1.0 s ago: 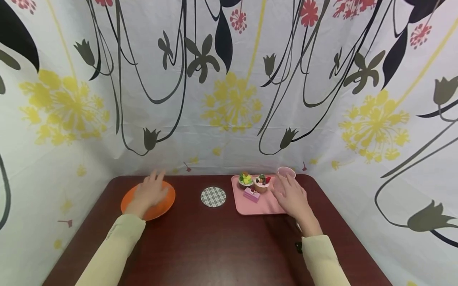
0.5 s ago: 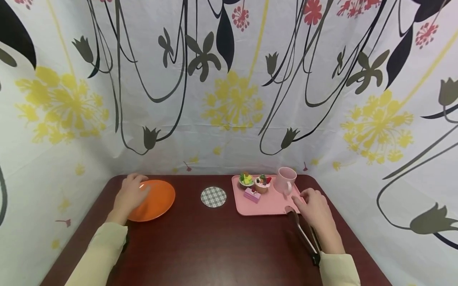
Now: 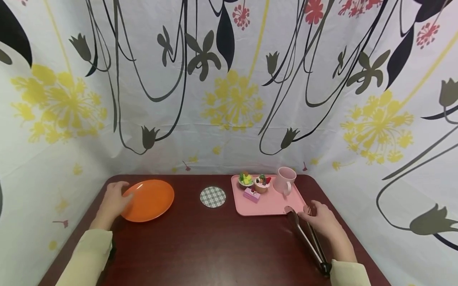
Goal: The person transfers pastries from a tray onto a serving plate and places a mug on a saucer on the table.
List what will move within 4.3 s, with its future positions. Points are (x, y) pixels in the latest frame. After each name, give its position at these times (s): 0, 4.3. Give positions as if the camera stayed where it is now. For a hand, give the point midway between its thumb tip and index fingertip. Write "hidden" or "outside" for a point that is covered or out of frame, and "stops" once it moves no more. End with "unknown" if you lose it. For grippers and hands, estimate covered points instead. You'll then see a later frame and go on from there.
metal tongs: (309, 236) (297, 218)
left hand: (134, 190) (124, 210)
right hand: (310, 207) (298, 216)

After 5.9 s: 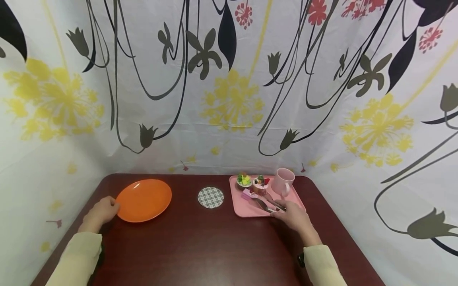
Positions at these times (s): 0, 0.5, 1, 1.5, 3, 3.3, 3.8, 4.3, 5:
metal tongs: (273, 206) (270, 204) (268, 203) (269, 203) (265, 205) (264, 204) (263, 204) (263, 204) (265, 200)

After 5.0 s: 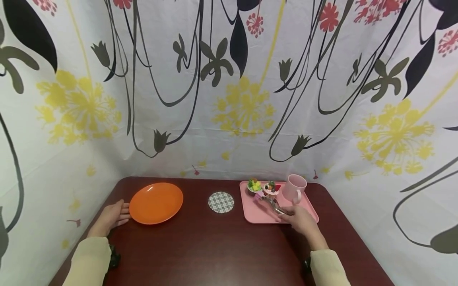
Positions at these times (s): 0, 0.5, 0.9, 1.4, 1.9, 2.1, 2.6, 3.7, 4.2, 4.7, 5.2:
metal tongs: (276, 207) (269, 203) (260, 199) (247, 195) (228, 194) (220, 193) (207, 193) (186, 191) (181, 191) stops
pink cake slice: (260, 195) (252, 190) (242, 186) (229, 183) (209, 183) (202, 183) (189, 185) (170, 185) (165, 190) stops
right hand: (282, 213) (276, 208) (266, 202) (252, 199) (233, 197) (225, 197) (212, 197) (193, 195) (188, 195) stops

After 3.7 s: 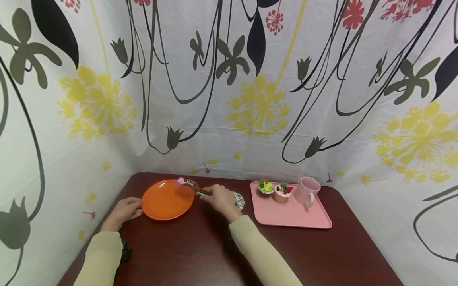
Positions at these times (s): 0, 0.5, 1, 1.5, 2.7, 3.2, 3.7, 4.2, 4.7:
metal tongs: (198, 189) (193, 189) (191, 190) (191, 191) (227, 196) (242, 200) (258, 203) (269, 209) (276, 214)
right hand: (204, 193) (199, 193) (198, 194) (198, 194) (232, 198) (247, 204) (262, 207) (275, 218) (282, 222)

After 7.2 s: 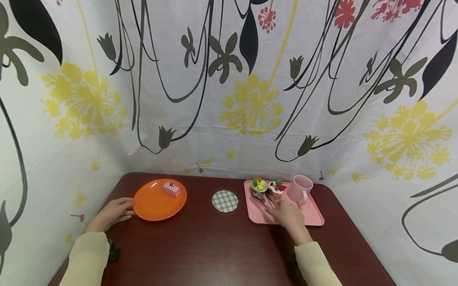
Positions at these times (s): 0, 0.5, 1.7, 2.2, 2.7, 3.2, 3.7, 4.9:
metal tongs: (268, 200) (266, 197) (263, 195) (263, 194) (264, 194) (264, 194) (264, 192) (249, 187)
cupcake with yellow and green topping: (259, 186) (259, 186) (258, 184) (258, 183) (259, 184) (259, 184) (259, 182) (243, 176)
right hand: (275, 212) (273, 206) (268, 199) (269, 203) (271, 204) (270, 204) (270, 198) (255, 199)

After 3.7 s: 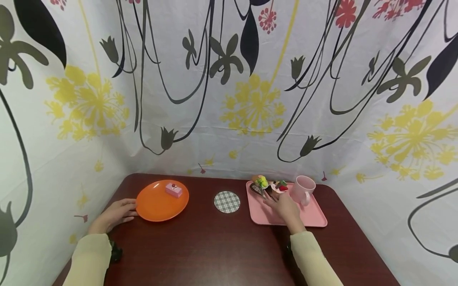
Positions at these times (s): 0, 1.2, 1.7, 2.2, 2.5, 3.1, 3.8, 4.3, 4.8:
metal tongs: (266, 193) (251, 188) (239, 185) (225, 183) (217, 181) (204, 183) (185, 188) (177, 191) (170, 195)
cupcake with yellow and green topping: (261, 183) (245, 177) (231, 173) (217, 172) (208, 170) (194, 173) (178, 177) (168, 183) (161, 188)
right hand: (272, 199) (257, 200) (244, 193) (230, 188) (221, 187) (209, 189) (193, 191) (184, 196) (176, 200)

